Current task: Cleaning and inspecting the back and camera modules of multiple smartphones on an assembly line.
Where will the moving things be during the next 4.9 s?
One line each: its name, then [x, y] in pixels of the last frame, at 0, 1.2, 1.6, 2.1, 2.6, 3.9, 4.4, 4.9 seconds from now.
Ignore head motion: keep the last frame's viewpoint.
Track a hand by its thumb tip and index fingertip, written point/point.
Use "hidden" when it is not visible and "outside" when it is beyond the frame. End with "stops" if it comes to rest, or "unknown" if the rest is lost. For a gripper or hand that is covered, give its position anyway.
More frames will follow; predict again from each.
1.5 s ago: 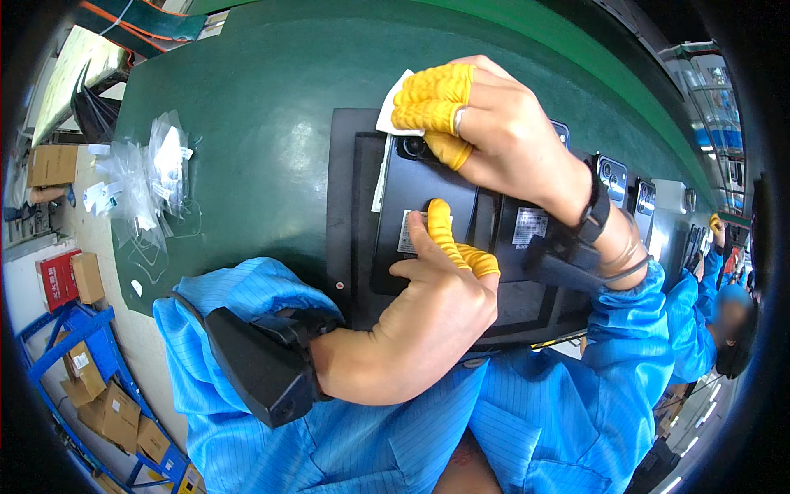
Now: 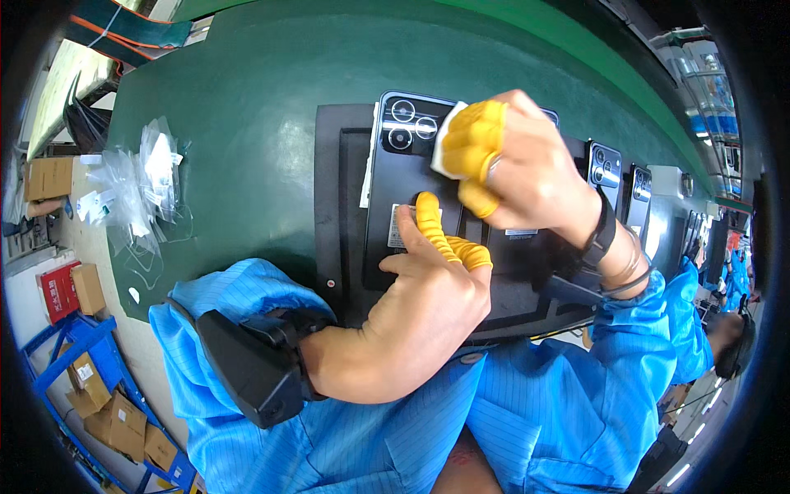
white cleaning cloth: [448, 140] [426, 98] [403, 81] [396, 95] [391, 95] [422, 114] [459, 107] [414, 104]
left hand: [441, 269]/[431, 257] [456, 259]/[420, 262] [447, 260]/[409, 258] [446, 261]/[424, 255] [446, 260]/[421, 259] [451, 264]/[418, 261] [441, 261]/[416, 260] [440, 259]/[423, 255]
right hand: [461, 184]/[461, 169] [469, 133]/[446, 112] [451, 94]/[422, 77] [434, 121]/[418, 110] [428, 115]/[418, 105] [451, 143]/[446, 129] [486, 116]/[477, 110] [428, 167]/[423, 147]

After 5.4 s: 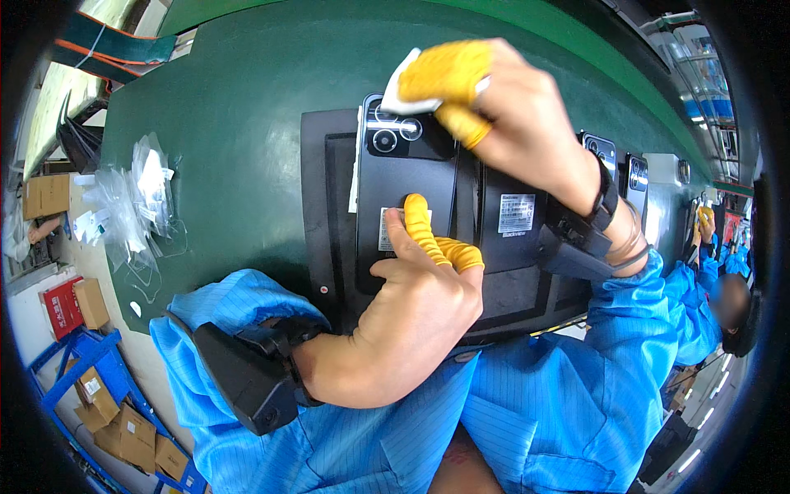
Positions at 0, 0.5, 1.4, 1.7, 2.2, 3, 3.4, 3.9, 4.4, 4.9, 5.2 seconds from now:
white cleaning cloth: [402, 89] [402, 103] [425, 158] [476, 143] [438, 110] [524, 136] [527, 161] [501, 213] [518, 51] [410, 107] [434, 109]
left hand: [428, 269]/[423, 255] [428, 267]/[417, 263] [422, 281]/[419, 272] [417, 274]/[415, 265] [422, 274]/[417, 261] [412, 206]/[392, 173] [505, 178]/[534, 107] [499, 170]/[499, 116] [421, 314]/[415, 295] stops
right hand: [446, 109]/[435, 96] [442, 120]/[426, 111] [452, 216]/[444, 201] [499, 149]/[492, 143] [462, 140]/[448, 125] [564, 133]/[524, 88] [560, 142]/[513, 91] [558, 175]/[504, 146] [541, 43]/[531, 16] [439, 130]/[423, 110] [455, 171]/[436, 142]

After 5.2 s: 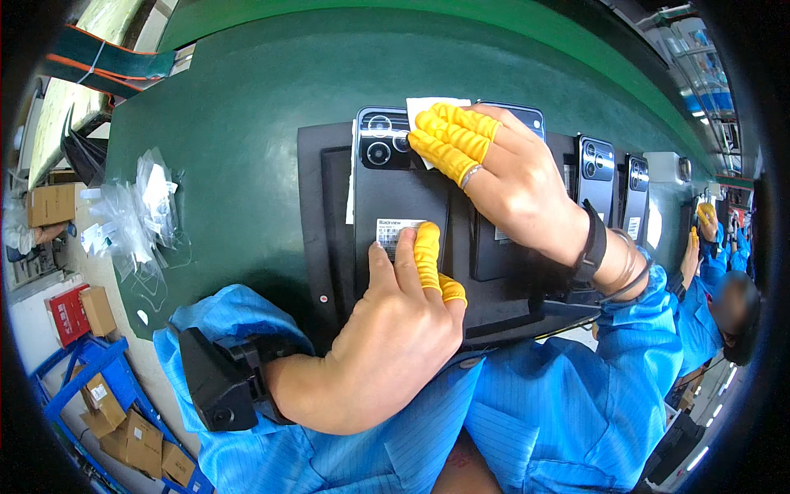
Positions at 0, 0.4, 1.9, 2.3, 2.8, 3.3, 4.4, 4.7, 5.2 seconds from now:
white cleaning cloth: [430, 119] [434, 165] [397, 111] [412, 118] [464, 169] [484, 101] [526, 95] [433, 98] [394, 125]
left hand: [425, 317]/[413, 301] [422, 314]/[412, 299] [419, 312]/[410, 296] [419, 310]/[409, 300] [417, 312]/[410, 297] [416, 276]/[411, 259] [414, 179]/[420, 121] [418, 308]/[409, 293] [430, 302]/[420, 274]
right hand: [452, 180]/[432, 151] [461, 237]/[439, 210] [424, 173]/[411, 148] [445, 182]/[429, 158] [489, 205]/[469, 178] [503, 82]/[476, 47] [537, 93]/[530, 60] [445, 101]/[430, 84] [426, 149]/[419, 138]

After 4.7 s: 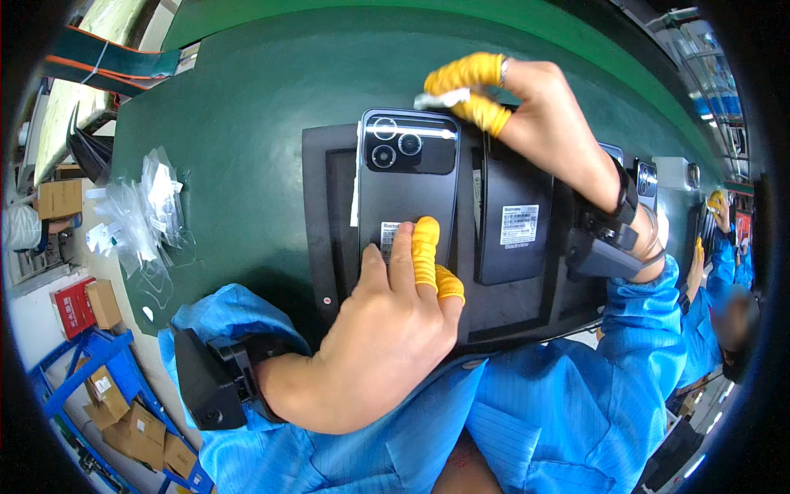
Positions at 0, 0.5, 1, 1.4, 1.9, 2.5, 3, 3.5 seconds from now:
white cleaning cloth: [442, 99] [402, 126] [446, 132] [480, 66] [450, 140] [413, 165] [431, 100] [477, 139]
left hand: [422, 312]/[414, 296] [435, 306]/[426, 277] [426, 308]/[412, 295] [423, 309]/[410, 296] [421, 301]/[415, 282] stops
right hand: [454, 102]/[439, 84] [434, 151]/[427, 140] [461, 135]/[456, 123] [495, 78]/[486, 52] [476, 165]/[461, 145] [434, 215]/[428, 208] [457, 103]/[435, 84] [485, 145]/[473, 135]

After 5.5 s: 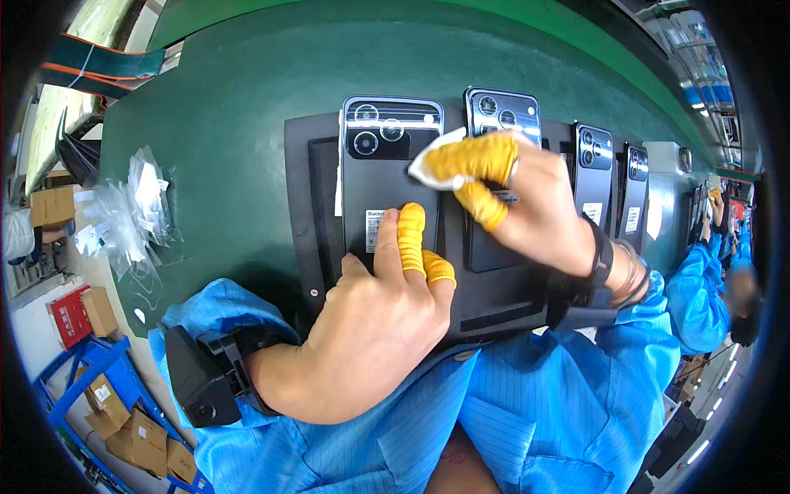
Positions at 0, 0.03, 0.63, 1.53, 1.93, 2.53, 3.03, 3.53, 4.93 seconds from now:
white cleaning cloth: [434, 163] [436, 175] [429, 121] [493, 86] [484, 53] [346, 111] [360, 163] [578, 92] [496, 122]
left hand: [411, 292]/[404, 273] [411, 293]/[404, 273] [408, 287]/[402, 270] [407, 289]/[402, 271] [404, 292]/[401, 275] [415, 288]/[411, 262] [415, 288]/[405, 279] [403, 279]/[399, 257] [487, 311]/[482, 285]
right hand: [459, 185]/[445, 166] [460, 200]/[446, 182] [452, 131]/[436, 104] [506, 92]/[496, 71] [495, 56]/[485, 32] [376, 119]/[360, 105] [399, 200]/[394, 190] [586, 94]/[578, 65] [511, 172]/[504, 150]

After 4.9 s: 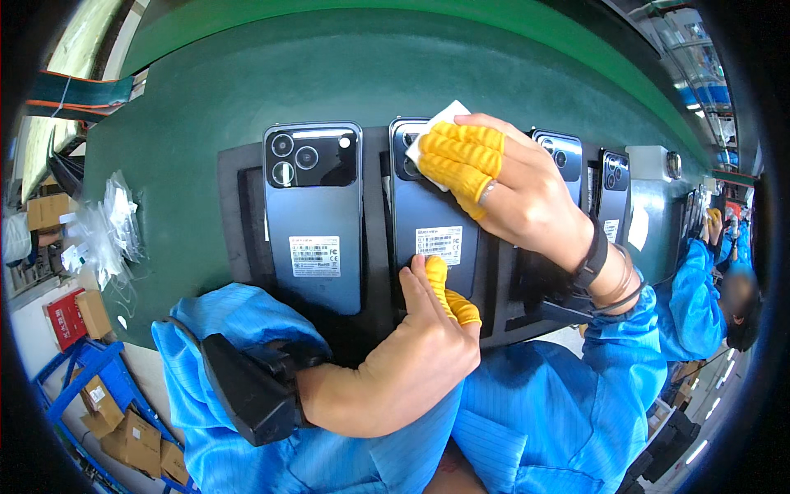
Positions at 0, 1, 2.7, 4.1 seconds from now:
white cleaning cloth: [436, 138] [445, 122] [698, 161] [416, 128]
left hand: [435, 335]/[428, 308] [435, 334]/[427, 308] [411, 321]/[413, 299] [432, 328]/[430, 301]
right hand: [455, 191]/[444, 168] [457, 173]/[444, 148] [703, 167]/[706, 152] [446, 175]/[425, 157]

